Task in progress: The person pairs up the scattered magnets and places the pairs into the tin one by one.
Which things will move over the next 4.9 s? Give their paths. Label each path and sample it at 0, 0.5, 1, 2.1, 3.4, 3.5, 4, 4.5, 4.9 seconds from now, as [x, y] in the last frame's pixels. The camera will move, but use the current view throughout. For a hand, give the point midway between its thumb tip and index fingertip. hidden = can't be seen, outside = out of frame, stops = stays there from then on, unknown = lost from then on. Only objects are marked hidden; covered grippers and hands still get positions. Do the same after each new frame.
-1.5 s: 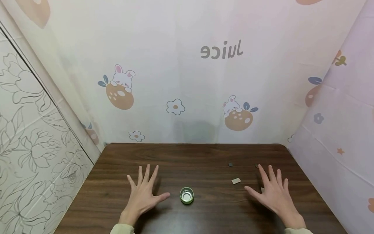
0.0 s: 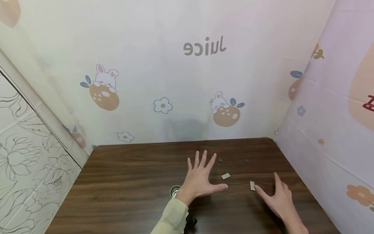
right hand: [274, 180] [268, 183] [260, 186] [260, 188] stops

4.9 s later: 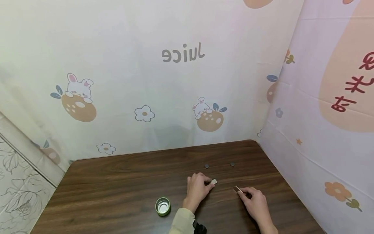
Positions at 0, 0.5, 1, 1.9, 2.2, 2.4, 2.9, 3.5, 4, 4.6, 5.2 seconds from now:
silver rectangular magnet: [214, 182] [212, 182] [207, 180] [202, 183] [201, 181] [201, 183] [202, 183] [203, 184] [204, 185] [206, 187] [206, 189]
silver rectangular magnet: [237, 189] [238, 189] [238, 187] [234, 186] [230, 185] [225, 185] [221, 185] [217, 184] [213, 185] [211, 187] [211, 189]
left hand: [219, 184] [218, 184] [212, 182] [208, 182] [207, 182] [206, 182] [207, 182] [208, 185] [210, 186] [209, 189] [210, 190]
right hand: [245, 193] [245, 194] [245, 193] [240, 187] [237, 186] [232, 186] [229, 185] [225, 185] [221, 186] [219, 187] [219, 189]

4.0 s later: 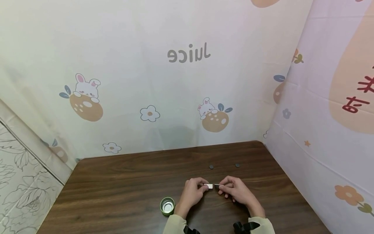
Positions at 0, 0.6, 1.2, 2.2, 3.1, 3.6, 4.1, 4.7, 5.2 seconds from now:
right hand: [226, 188] [224, 189] [224, 190] [224, 189] [223, 194] [222, 195] [222, 194] stops

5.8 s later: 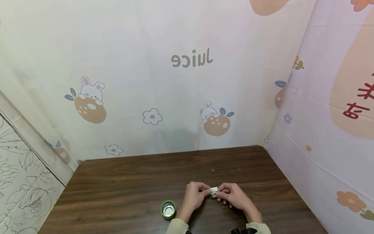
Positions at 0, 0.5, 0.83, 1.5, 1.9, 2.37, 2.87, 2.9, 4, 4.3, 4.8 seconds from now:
silver rectangular magnet: [214, 195] [214, 195] [216, 193] [219, 188] [219, 186] [219, 186] [219, 187] [219, 187] [218, 187] [218, 187] [214, 189]
left hand: [217, 191] [217, 190] [215, 185] [204, 174] [186, 176] [172, 185] [166, 193] [166, 194] [175, 208] [175, 210] [175, 211]
right hand: [222, 194] [223, 193] [224, 191] [226, 188] [225, 186] [225, 188] [227, 188] [227, 188] [226, 188] [226, 188] [221, 190]

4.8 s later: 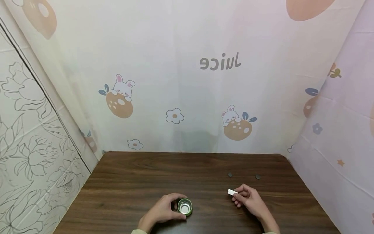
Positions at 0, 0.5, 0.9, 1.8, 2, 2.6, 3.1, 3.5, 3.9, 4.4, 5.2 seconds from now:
silver rectangular magnet: [231, 192] [227, 193] [224, 193] [218, 194] [215, 196] [206, 195] [199, 196] [195, 199] [193, 201] [190, 203] [186, 206]
silver rectangular magnet: [231, 193] [227, 193] [224, 194] [218, 195] [215, 196] [206, 195] [199, 197] [195, 200] [193, 201] [190, 204] [186, 207]
right hand: [240, 195] [236, 196] [232, 196] [226, 197] [223, 198] [214, 196] [207, 197] [203, 200] [200, 202] [198, 205] [193, 208]

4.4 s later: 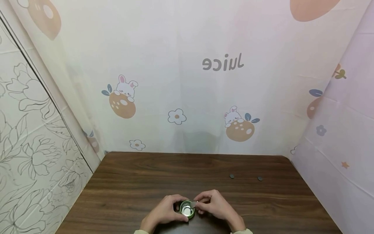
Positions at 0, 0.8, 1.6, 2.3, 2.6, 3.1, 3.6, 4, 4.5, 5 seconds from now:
right hand: [200, 206] [195, 210] [196, 210] [198, 208] [202, 202] [211, 194] [227, 182] [245, 175] [263, 173] [272, 173]

